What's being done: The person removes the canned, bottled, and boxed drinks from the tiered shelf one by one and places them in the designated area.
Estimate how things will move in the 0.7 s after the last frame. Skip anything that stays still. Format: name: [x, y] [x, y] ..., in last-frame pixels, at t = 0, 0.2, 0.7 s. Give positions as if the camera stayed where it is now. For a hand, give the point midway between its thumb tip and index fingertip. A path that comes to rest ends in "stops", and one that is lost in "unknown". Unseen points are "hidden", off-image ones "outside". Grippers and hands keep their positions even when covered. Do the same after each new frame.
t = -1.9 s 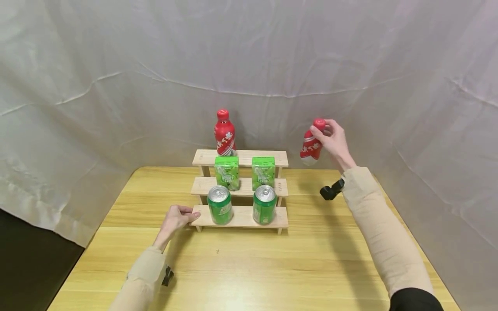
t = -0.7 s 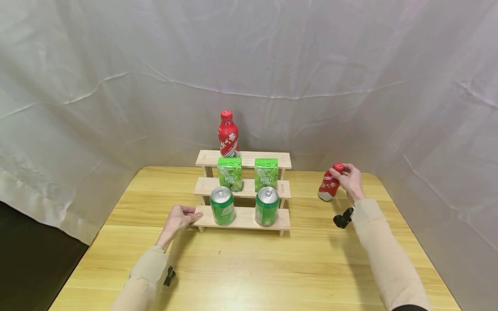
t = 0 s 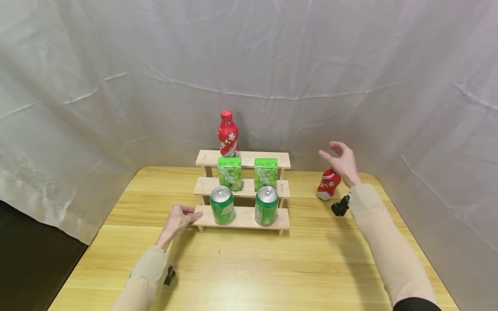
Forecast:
right hand: [326, 147] [313, 135] [265, 117]

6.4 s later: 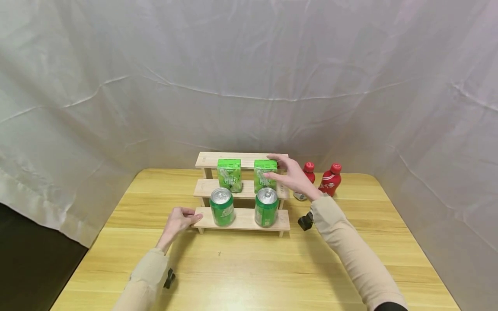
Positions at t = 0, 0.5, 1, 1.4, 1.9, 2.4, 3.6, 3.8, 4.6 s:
green drink carton: [265, 175] [266, 175] [270, 174] [290, 176] [325, 180] [335, 196] [336, 205] stops
right hand: [268, 166] [266, 167] [273, 165] [294, 164] [330, 171] [338, 187] [338, 194] [338, 194] [325, 176]

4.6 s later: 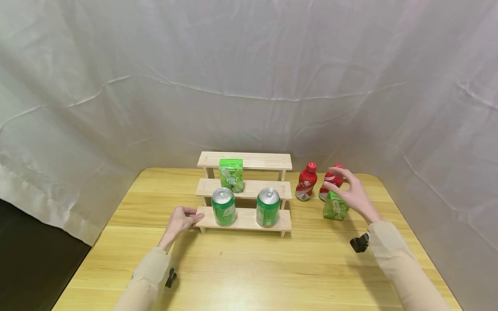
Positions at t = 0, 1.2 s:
right hand: [328, 177] [240, 165]

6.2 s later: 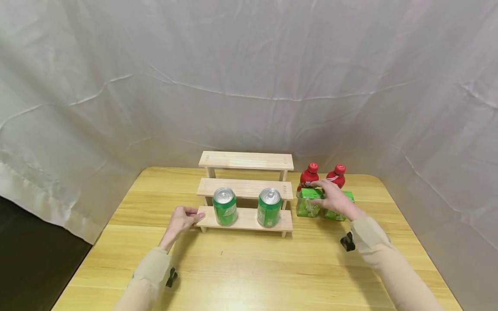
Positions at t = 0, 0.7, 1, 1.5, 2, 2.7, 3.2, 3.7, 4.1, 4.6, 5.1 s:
green soda can: [269, 207] [269, 207] [269, 207] [269, 208] [269, 208] [279, 211] [314, 212] [337, 215] [341, 219] [343, 222] [343, 223]
right hand: [311, 192] [296, 192] [282, 197] [271, 201] [269, 200] [282, 204] [317, 206] [341, 209] [344, 212] [346, 215] [347, 216]

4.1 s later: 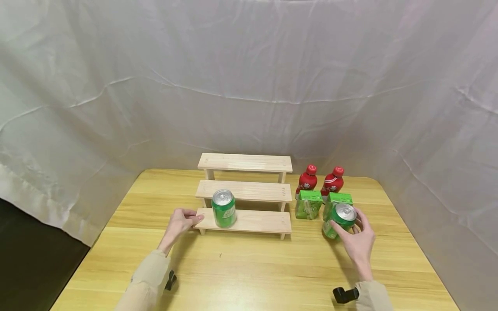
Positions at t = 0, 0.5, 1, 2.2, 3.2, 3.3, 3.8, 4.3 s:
right hand: [343, 214] [345, 217] [346, 218] [319, 194] [242, 201] [239, 201] [228, 203] [223, 202]

